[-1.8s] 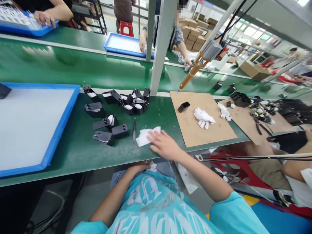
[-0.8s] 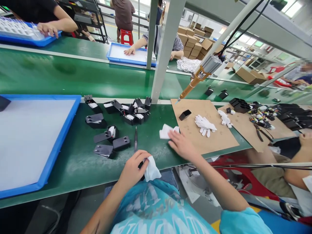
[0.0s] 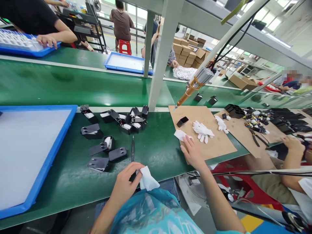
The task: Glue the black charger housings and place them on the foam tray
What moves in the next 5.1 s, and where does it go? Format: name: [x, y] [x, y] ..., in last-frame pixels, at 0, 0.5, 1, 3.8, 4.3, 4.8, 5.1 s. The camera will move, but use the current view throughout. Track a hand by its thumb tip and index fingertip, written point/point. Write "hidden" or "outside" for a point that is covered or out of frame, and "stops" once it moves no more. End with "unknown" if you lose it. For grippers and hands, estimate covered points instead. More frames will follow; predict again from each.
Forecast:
white wiping tissue: [183, 136] [162, 151] [166, 158] [171, 154] stops
crumpled white tissue: [148, 179] [149, 180] [147, 177] [169, 146] stops
brown cardboard sheet: [201, 132] [189, 141] [191, 146] stops
black charger housing with white insert: [198, 98] [198, 98] [198, 98] [198, 98] [198, 98] [180, 105] [168, 109]
black charger housing with white insert: [213, 101] [213, 101] [213, 101] [213, 101] [213, 101] [190, 105] [175, 108]
left hand: [141, 170]/[145, 170] [142, 170]/[146, 170] [143, 165]/[148, 166] [96, 118]/[82, 109] [96, 120]/[78, 111] stops
right hand: [180, 147]/[180, 137] [161, 169]/[159, 155] [171, 163]/[166, 160] unknown

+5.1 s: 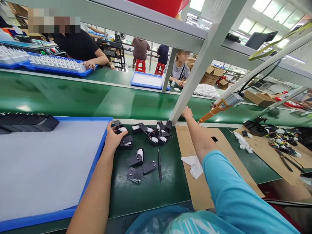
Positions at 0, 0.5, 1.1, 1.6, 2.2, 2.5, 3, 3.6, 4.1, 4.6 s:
black charger housing with white insert: [120, 129] [117, 125] [166, 180] [176, 183] [172, 184] [171, 184] [173, 184] [176, 179] [179, 179] [177, 173]
gold pneumatic glue dispenser: [221, 106] [221, 106] [221, 106] [218, 105] [245, 146] [244, 150] [244, 149] [239, 148] [241, 148] [236, 143]
black charger housing with white insert: [182, 123] [182, 129] [172, 146] stops
black charger housing with white insert: [188, 122] [183, 126] [177, 142] stops
left hand: [127, 131]/[112, 122] [126, 127]/[106, 116] [163, 191]/[159, 158] [182, 195]/[176, 167] [174, 189]/[170, 178] [173, 187]/[168, 177] [173, 188]/[168, 177] [179, 183]/[173, 174] [180, 182]/[176, 173] [181, 175]/[174, 160]
right hand: [181, 110]/[184, 109] [180, 130]/[185, 122] [213, 129]/[217, 121] [203, 120]/[207, 112] [220, 159]/[209, 148] [221, 166]/[203, 150] [222, 165]/[207, 155] [219, 167]/[202, 150] [229, 167]/[208, 149] [214, 152]/[210, 150]

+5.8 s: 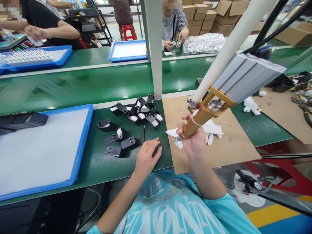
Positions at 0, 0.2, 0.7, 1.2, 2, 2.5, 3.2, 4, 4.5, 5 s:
black charger housing with white insert: [156, 150] [158, 150] [147, 152] [106, 153] [45, 154] stops
black charger housing with white insert: [114, 151] [114, 151] [114, 151] [114, 151] [114, 153] [118, 161] [123, 163] [130, 161] [135, 160] [125, 161]
gold pneumatic glue dispenser: [212, 105] [212, 105] [210, 104] [195, 111] [193, 110] [185, 113] hidden hidden hidden [156, 122]
left hand: [160, 148]/[163, 143] [162, 149]/[162, 142] [143, 142]/[149, 138] unknown
right hand: [193, 119]/[189, 118] [193, 119]/[189, 118] [197, 120]/[191, 116] [189, 126]/[183, 111] [188, 125]/[181, 111] [181, 128]/[173, 114] [140, 143]/[131, 125] [144, 145]/[136, 125] [141, 151]/[131, 139] [172, 134]/[155, 118]

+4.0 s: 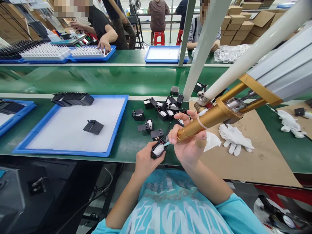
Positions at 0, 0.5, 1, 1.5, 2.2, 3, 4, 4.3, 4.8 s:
black charger housing with white insert: [158, 150] [164, 149] [151, 149] [152, 149] [153, 150] [153, 149] [153, 149] [153, 149] [151, 153]
gold pneumatic glue dispenser: [229, 107] [229, 109] [238, 107] [260, 86] [251, 63] stops
empty black charger shell: [175, 91] [175, 91] [175, 91] [175, 91] [138, 86] [214, 125] [220, 126] [218, 128] [218, 128]
black charger housing with white insert: [199, 88] [199, 88] [199, 88] [199, 88] [199, 88] [199, 88] [131, 105] stops
left hand: [163, 151]/[158, 144] [169, 150]/[165, 142] [154, 152]/[151, 142] [155, 152]/[153, 144] [154, 158]/[152, 143] [138, 100]/[132, 90] [129, 107]/[134, 102] [128, 123]/[130, 117] [154, 154]/[149, 142]
right hand: [204, 130]/[189, 114] [202, 134]/[184, 124] [223, 128]/[201, 112] [213, 114]/[229, 102] [142, 88]/[143, 85] [212, 130]/[214, 120] [213, 136]/[216, 126] [197, 143]/[195, 135] [146, 151]/[150, 142]

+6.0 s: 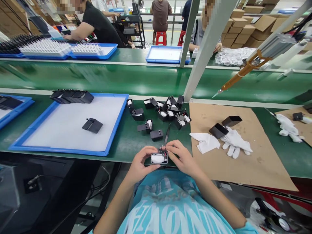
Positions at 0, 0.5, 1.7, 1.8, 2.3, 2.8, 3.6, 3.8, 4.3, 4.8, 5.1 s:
black charger housing with white insert: [158, 157] [159, 157] [163, 154] [163, 154] [165, 156] [165, 156] [155, 153] [153, 153] [155, 153] [157, 156] [156, 157]
black tweezers: [167, 135] [167, 135] [181, 155] [181, 154] [183, 156] [188, 157] [197, 145] [192, 142] [188, 142] stops
left hand: [159, 164]/[157, 153] [159, 164]/[159, 151] [166, 161]/[163, 147] [167, 162]/[164, 148] [167, 165]/[166, 150] [167, 165]/[166, 150] [157, 159]/[156, 149] [157, 157]/[156, 144] [155, 152]/[159, 147] [160, 157]/[165, 147] [160, 157]/[167, 149]
right hand: [169, 152]/[162, 150] [175, 149]/[169, 147] [175, 157]/[176, 155] [176, 156]/[177, 154] [178, 159]/[179, 158] [182, 161]/[183, 159] [193, 147]/[194, 144] [189, 143]/[186, 141] [186, 143]/[183, 140] stops

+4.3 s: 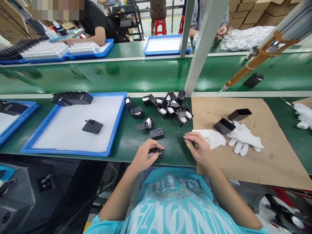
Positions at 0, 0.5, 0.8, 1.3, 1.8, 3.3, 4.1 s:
black charger housing with white insert: [155, 152] [157, 155] [157, 156] [157, 151] [158, 152] [151, 152] [97, 128]
left hand: [155, 151]/[160, 146] [161, 157]/[165, 146] [160, 156]/[167, 148] [162, 155]/[163, 151] [160, 153]/[165, 146] [146, 137]/[156, 140] [105, 128]/[99, 124]

